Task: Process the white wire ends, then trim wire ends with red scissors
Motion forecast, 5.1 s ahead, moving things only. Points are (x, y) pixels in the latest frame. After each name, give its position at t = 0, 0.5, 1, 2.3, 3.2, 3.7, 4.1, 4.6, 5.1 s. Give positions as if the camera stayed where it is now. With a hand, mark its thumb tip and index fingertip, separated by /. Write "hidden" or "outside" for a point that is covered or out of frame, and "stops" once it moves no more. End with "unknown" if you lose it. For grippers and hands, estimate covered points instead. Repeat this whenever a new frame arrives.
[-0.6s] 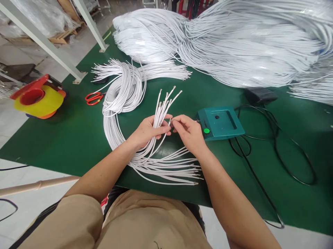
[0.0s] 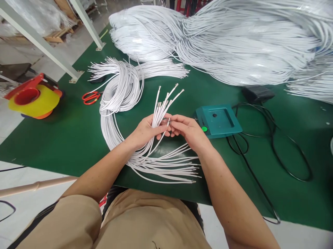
left hand: (169, 127)/(171, 117) (170, 127)/(170, 117) (169, 126)/(168, 117) (170, 126)/(169, 118) (170, 128)/(169, 120) (167, 125)/(166, 118) (164, 124)/(163, 115) (165, 120)/(169, 119) (166, 122)/(159, 118)
right hand: (171, 122)/(168, 123) (170, 121)/(170, 124) (172, 123)/(171, 126) (173, 121)/(173, 123) (186, 120)/(185, 123) (186, 117)/(186, 111) (157, 143)/(161, 147) (160, 126)/(161, 130) (168, 120)/(167, 122)

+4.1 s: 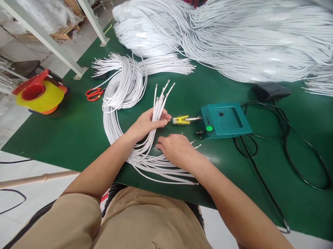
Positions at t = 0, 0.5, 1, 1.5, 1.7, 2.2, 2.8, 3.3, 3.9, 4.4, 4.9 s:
bundle of white wires: (156, 116) (159, 117) (154, 116) (160, 121) (159, 121) (160, 123) (159, 122) (159, 121) (162, 121) (163, 121) (156, 116)
left hand: (167, 122)/(166, 113) (167, 118)/(172, 118) (169, 121)/(161, 116) (174, 125)/(167, 122) (173, 125)/(165, 121) (174, 128)/(166, 124) (173, 126)/(173, 111) (173, 124)/(173, 115) (173, 125)/(172, 116) (173, 127)/(172, 118) (167, 119)/(167, 115)
right hand: (159, 142)/(163, 146) (163, 125)/(163, 129) (171, 119)/(170, 120) (175, 116)/(172, 119) (173, 117)/(172, 120) (175, 113)/(174, 124) (176, 112)/(174, 121) (177, 119)/(176, 123) (192, 120)/(187, 121) (202, 111)/(207, 102) (157, 143)/(162, 146)

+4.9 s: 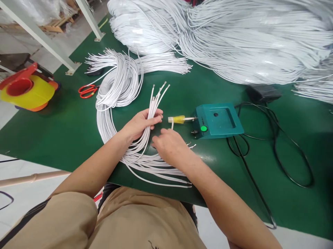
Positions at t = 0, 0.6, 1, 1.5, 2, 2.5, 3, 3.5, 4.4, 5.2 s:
bundle of white wires: (151, 115) (150, 118) (151, 118) (154, 121) (152, 120) (153, 120) (156, 119) (158, 120) (155, 118) (156, 119)
left hand: (162, 118)/(162, 114) (161, 127)/(157, 122) (163, 126)/(156, 122) (165, 129)/(158, 124) (164, 127)/(160, 121) (164, 127)/(168, 114) (166, 124)/(166, 115) (169, 125)/(168, 117) (164, 123)/(165, 118) (169, 126)/(164, 123)
right hand: (152, 142)/(157, 145) (160, 123)/(162, 126) (166, 117)/(166, 121) (168, 111)/(170, 125) (170, 113)/(166, 120) (167, 117)/(167, 122) (175, 118)/(175, 120) (187, 118)/(183, 119) (170, 125)/(169, 123) (172, 111)/(173, 115)

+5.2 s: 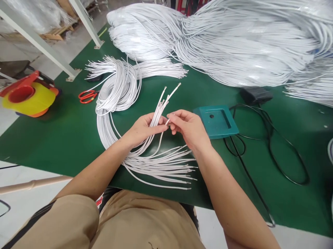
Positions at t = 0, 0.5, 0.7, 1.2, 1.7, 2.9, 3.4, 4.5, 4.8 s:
left hand: (167, 128)/(162, 125) (165, 124)/(156, 121) (167, 127)/(158, 123) (165, 125)/(161, 119) (165, 126)/(166, 117) (166, 129)/(167, 119) (162, 124)/(162, 119) (166, 123)/(163, 121) (167, 125)/(157, 125)
right hand: (169, 114)/(171, 117) (166, 117)/(169, 124) (168, 110)/(168, 123) (168, 115)/(164, 120) (170, 120)/(170, 123) (185, 117)/(185, 114) (160, 134)/(162, 132) (167, 115)/(172, 122) (170, 112)/(168, 115)

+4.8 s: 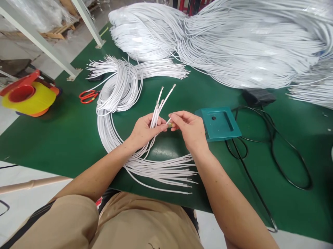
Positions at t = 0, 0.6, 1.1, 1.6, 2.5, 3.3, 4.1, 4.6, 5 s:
left hand: (168, 127)/(158, 127) (171, 129)/(161, 130) (166, 126)/(161, 124) (166, 126)/(171, 114) (169, 130)/(168, 120) (165, 128)/(165, 120) (159, 122)/(161, 117) (167, 133)/(160, 126) (167, 129)/(160, 127)
right hand: (171, 115)/(170, 117) (174, 111)/(173, 124) (172, 115)/(167, 117) (173, 118)/(171, 125) (187, 122)/(183, 125) (174, 123)/(175, 122) (155, 140)/(160, 147) (166, 122)/(167, 122) (167, 122)/(166, 123)

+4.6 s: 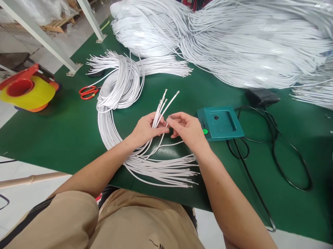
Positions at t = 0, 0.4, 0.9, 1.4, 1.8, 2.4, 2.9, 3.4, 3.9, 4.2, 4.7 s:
left hand: (169, 132)/(162, 124) (169, 128)/(162, 125) (171, 130)/(162, 128) (169, 127)/(170, 114) (170, 128)/(171, 121) (169, 127)/(167, 120) (169, 127)/(167, 119) (170, 129)/(168, 121) (165, 124)/(165, 116) (164, 120)/(164, 119) (170, 129)/(166, 126)
right hand: (168, 120)/(169, 121) (170, 121)/(168, 122) (170, 116)/(171, 126) (170, 118)/(168, 122) (172, 123)/(173, 126) (176, 122)/(175, 123) (189, 121)/(185, 123) (193, 115)/(196, 108) (167, 129)/(166, 131) (159, 145)/(160, 148) (176, 114)/(177, 119)

